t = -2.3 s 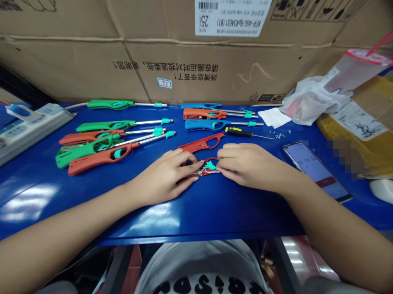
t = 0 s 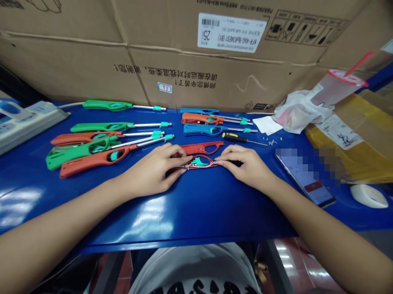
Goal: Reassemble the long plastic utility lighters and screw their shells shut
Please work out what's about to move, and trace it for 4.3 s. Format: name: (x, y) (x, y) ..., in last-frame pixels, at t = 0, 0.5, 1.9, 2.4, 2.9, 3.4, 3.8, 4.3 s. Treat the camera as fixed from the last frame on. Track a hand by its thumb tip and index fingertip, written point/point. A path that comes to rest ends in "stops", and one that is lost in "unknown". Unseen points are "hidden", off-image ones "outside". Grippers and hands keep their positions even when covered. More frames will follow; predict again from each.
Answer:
left hand: (184, 168)/(195, 162) (188, 170)/(198, 164) (192, 177)/(203, 169) (192, 177)/(202, 169) (191, 177)/(203, 170) (193, 177)/(204, 169) stops
right hand: (219, 162)/(214, 163) (220, 162)/(216, 162) (211, 167)/(213, 168) (213, 166)/(215, 167) (213, 166)/(211, 167) (211, 165)/(212, 168) (213, 164)/(212, 167) (215, 162)/(211, 166)

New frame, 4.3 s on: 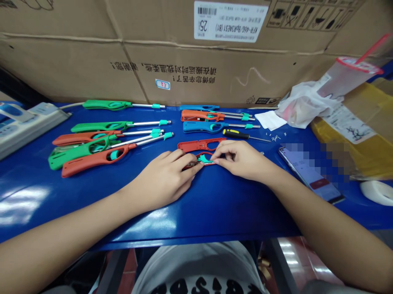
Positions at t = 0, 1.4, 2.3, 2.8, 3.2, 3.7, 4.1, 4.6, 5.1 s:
left hand: (195, 176)/(205, 165) (187, 163)/(191, 160) (185, 166)/(189, 158) (187, 167)/(194, 158) (187, 165)/(192, 158) (185, 165)/(188, 163) stops
right hand: (215, 159)/(211, 163) (220, 158)/(227, 162) (229, 146)/(233, 151) (225, 160)/(227, 163) (226, 159)/(227, 161) (222, 160)/(221, 160) (211, 162)/(203, 159) (212, 165)/(201, 160) (227, 148)/(216, 147)

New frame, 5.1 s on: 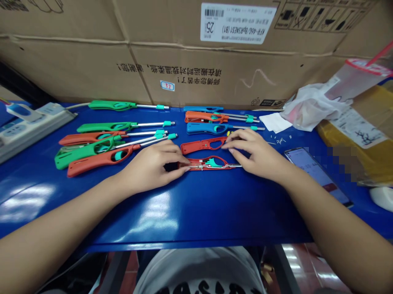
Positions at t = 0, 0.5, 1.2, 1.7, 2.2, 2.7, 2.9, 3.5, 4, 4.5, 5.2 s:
red lighter shell half: (204, 145) (205, 144) (205, 144) (205, 144) (204, 145) (203, 146) (201, 150) (202, 156) (201, 159) (199, 161) (200, 162)
left hand: (188, 168)/(192, 165) (193, 174)/(203, 166) (198, 181)/(209, 169) (199, 181)/(212, 169) (192, 161)/(199, 146) (190, 154)/(194, 142) (192, 154)/(191, 147) (195, 166)/(194, 150) (191, 166)/(194, 154) (190, 169)/(193, 157) (191, 173)/(192, 160)
right hand: (231, 151)/(220, 149) (227, 166)/(226, 167) (228, 164)/(224, 165) (222, 166)/(223, 167) (228, 148)/(217, 144) (222, 146)/(217, 145) (220, 148)/(218, 149) (214, 168)/(212, 153) (212, 168)/(210, 156) stops

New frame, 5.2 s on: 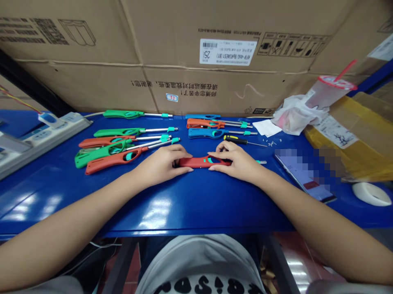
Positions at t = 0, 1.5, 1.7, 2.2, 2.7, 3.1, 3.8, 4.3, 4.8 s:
red utility lighter body: (201, 164) (202, 160) (202, 159) (201, 160) (201, 165) (188, 151) (188, 159) (191, 162) (193, 165)
red lighter shell half: (200, 162) (200, 157) (201, 156) (201, 157) (200, 164) (187, 151) (187, 158) (190, 161) (191, 164)
left hand: (193, 170)/(194, 160) (195, 151)/(202, 156) (199, 165)/(202, 154) (195, 164)/(199, 157) (196, 171)/(199, 166) (189, 158)/(184, 163) (193, 162)/(186, 170) (197, 170)/(190, 172) (199, 174)/(195, 173)
right hand: (210, 169)/(207, 156) (209, 167)/(201, 153) (212, 164)/(203, 152) (214, 164)/(210, 152) (215, 165)/(216, 166) (231, 150)/(226, 139) (224, 159)/(222, 157) (220, 164)/(214, 162) (219, 166)/(216, 167)

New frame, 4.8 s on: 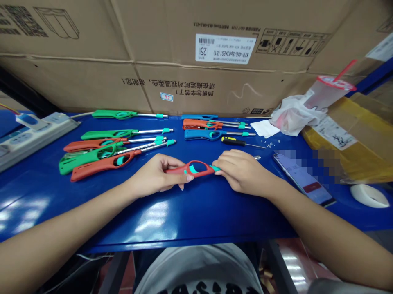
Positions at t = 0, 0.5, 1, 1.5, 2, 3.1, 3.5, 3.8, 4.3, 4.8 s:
red utility lighter body: (189, 170) (189, 171) (191, 162) (198, 171) (198, 172) (214, 178) (214, 181) stops
red lighter shell half: (187, 169) (187, 170) (190, 161) (196, 170) (196, 171) (212, 177) (212, 180) stops
black and yellow screwdriver: (236, 141) (236, 141) (236, 141) (234, 143) (267, 114) (283, 109) (238, 122) (233, 134) (230, 137) (230, 137)
small silver screw: hidden hidden hidden hidden hidden (228, 145) (192, 166) (190, 167) (190, 170) (190, 171)
left hand: (196, 180)/(192, 178) (196, 179)/(189, 183) (194, 168)/(194, 164) (194, 179)/(201, 164) (181, 179)/(186, 169) (197, 186)/(203, 172) (200, 182)/(202, 166) (196, 175)/(197, 165) (195, 175)/(197, 175) (195, 174)/(196, 175)
right hand: (217, 171)/(214, 171) (218, 171)/(213, 171) (212, 166)/(212, 162) (229, 146)/(227, 139) (259, 118)/(262, 110) (304, 94)/(297, 103) (256, 103)/(247, 110) (240, 122)/(241, 121) (238, 124)/(238, 124) (237, 123)/(238, 125)

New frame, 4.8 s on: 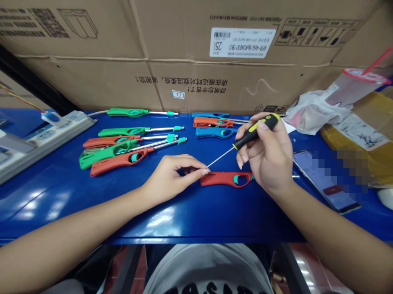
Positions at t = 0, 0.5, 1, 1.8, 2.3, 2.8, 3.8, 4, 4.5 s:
black and yellow screwdriver: (253, 134) (239, 140) (241, 148) (235, 159) (235, 160) (233, 158) (215, 165) (220, 160) (228, 161)
small silver screw: (205, 169) (203, 174) (208, 185) (208, 186) (208, 186) (208, 185) hidden hidden hidden
left hand: (209, 172)/(210, 173) (209, 178)/(209, 168) (213, 199)/(214, 178) (213, 198)/(214, 178) (213, 197)/(214, 178) stops
right hand: (259, 119)/(258, 122) (239, 134)/(237, 128) (234, 150)/(231, 136) (223, 172)/(222, 149) (222, 172)/(221, 150) (219, 170)/(219, 146) (210, 162)/(193, 143) (210, 164)/(197, 147) (213, 172)/(202, 143)

